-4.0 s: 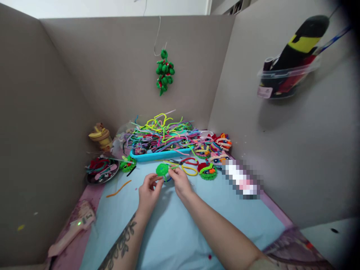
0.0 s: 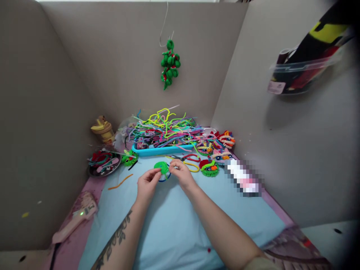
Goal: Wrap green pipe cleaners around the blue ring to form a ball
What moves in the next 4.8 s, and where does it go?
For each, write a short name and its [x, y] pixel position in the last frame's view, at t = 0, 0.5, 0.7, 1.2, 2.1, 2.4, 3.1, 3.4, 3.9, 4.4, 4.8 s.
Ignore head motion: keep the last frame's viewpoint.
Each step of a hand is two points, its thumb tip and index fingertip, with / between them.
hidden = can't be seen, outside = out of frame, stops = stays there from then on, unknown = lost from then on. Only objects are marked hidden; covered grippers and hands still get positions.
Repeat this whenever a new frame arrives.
green woven ball on blue ring: [161, 170] [162, 168] [164, 164] [156, 166] [153, 166] [156, 165] [160, 165] [163, 165] [164, 165] [161, 167] [161, 168]
left hand: [161, 173]/[160, 170] [159, 173]/[154, 164] [162, 175]/[156, 169] [157, 171]/[155, 168] [155, 171]/[153, 169] [159, 172]/[156, 170] [164, 175]/[162, 173] [166, 177]/[165, 173] [162, 175]/[161, 170] [156, 170]/[153, 168] [155, 170]/[151, 168]
right hand: [169, 168]/[170, 169] [169, 166]/[170, 169] [171, 164]/[170, 167] [165, 170]/[165, 167] [162, 175]/[157, 166] [163, 171]/[160, 167] [166, 170]/[165, 171] [168, 169]/[167, 171] [167, 167]/[166, 171] [164, 171]/[164, 173] [165, 171]/[165, 173]

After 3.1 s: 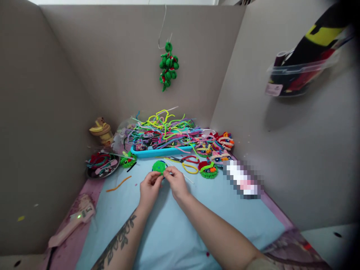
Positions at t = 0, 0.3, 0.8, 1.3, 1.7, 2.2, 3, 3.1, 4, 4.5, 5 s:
green woven ball on blue ring: [159, 167] [162, 167] [162, 167] [160, 169] [159, 170] [160, 168] [162, 170] [162, 170] [164, 177] [164, 178] [156, 171]
left hand: [163, 177]/[161, 175] [165, 179]/[164, 175] [161, 177]/[160, 172] [155, 172]/[151, 170] [154, 172]/[150, 169] [159, 174]/[154, 169] [159, 174]/[156, 169] [159, 174]/[156, 169] [162, 179]/[164, 174] [161, 179]/[164, 174] [154, 172]/[154, 167]
right hand: [164, 172]/[164, 173] [166, 170]/[166, 173] [166, 169]/[165, 173] [163, 173]/[163, 175] [163, 173]/[164, 175] [161, 174]/[163, 176] [167, 167]/[164, 169] [166, 168]/[163, 171] [167, 135]/[167, 136] [158, 119]/[158, 118] [166, 113]/[167, 109]

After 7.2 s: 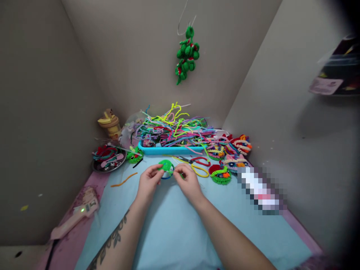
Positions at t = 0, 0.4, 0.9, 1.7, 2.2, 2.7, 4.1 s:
left hand: [165, 171]/[163, 167] [166, 172]/[164, 168] [164, 171]/[162, 167] [166, 173]/[164, 163] [165, 177]/[156, 161] [164, 174]/[155, 160] [166, 174]/[164, 167]

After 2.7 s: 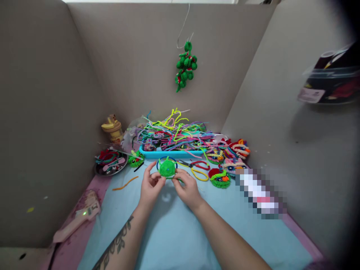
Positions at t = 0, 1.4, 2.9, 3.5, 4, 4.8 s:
left hand: [165, 177]/[156, 163] [167, 177]/[165, 170] [168, 177]/[166, 171] [167, 178]/[166, 174] [166, 178]/[166, 175] [166, 176]/[165, 171]

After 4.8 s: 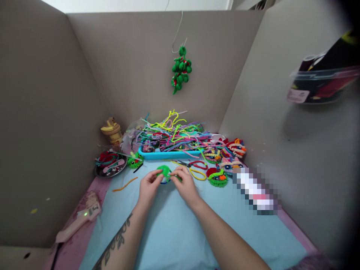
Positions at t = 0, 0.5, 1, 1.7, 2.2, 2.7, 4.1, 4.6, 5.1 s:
left hand: [164, 176]/[163, 171] [165, 178]/[164, 175] [167, 177]/[161, 172] [167, 176]/[161, 172] [166, 177]/[165, 172] [168, 179]/[166, 175] [167, 178]/[166, 175] [166, 178]/[165, 175] [167, 180]/[169, 177]
right hand: [172, 177]/[169, 176] [174, 175]/[172, 175] [175, 173]/[174, 176] [174, 174]/[173, 177] [174, 174]/[174, 175] [176, 172]/[176, 175] [176, 171]/[178, 171] [170, 179]/[174, 168] [169, 180]/[174, 166]

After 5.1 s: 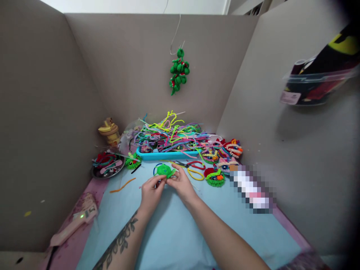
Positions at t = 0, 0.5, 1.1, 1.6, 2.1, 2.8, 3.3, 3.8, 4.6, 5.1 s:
short green pipe cleaner: [173, 173] [173, 173] [168, 174] [161, 184] [169, 187] [177, 182] [176, 182] [174, 183] [177, 183] [179, 178]
right hand: [167, 180]/[173, 166] [169, 180]/[173, 169] [167, 182]/[173, 174] [170, 175]/[172, 175] [170, 174]/[171, 177] [171, 173]/[172, 179] [170, 175]/[171, 180] [170, 174]/[170, 177] stops

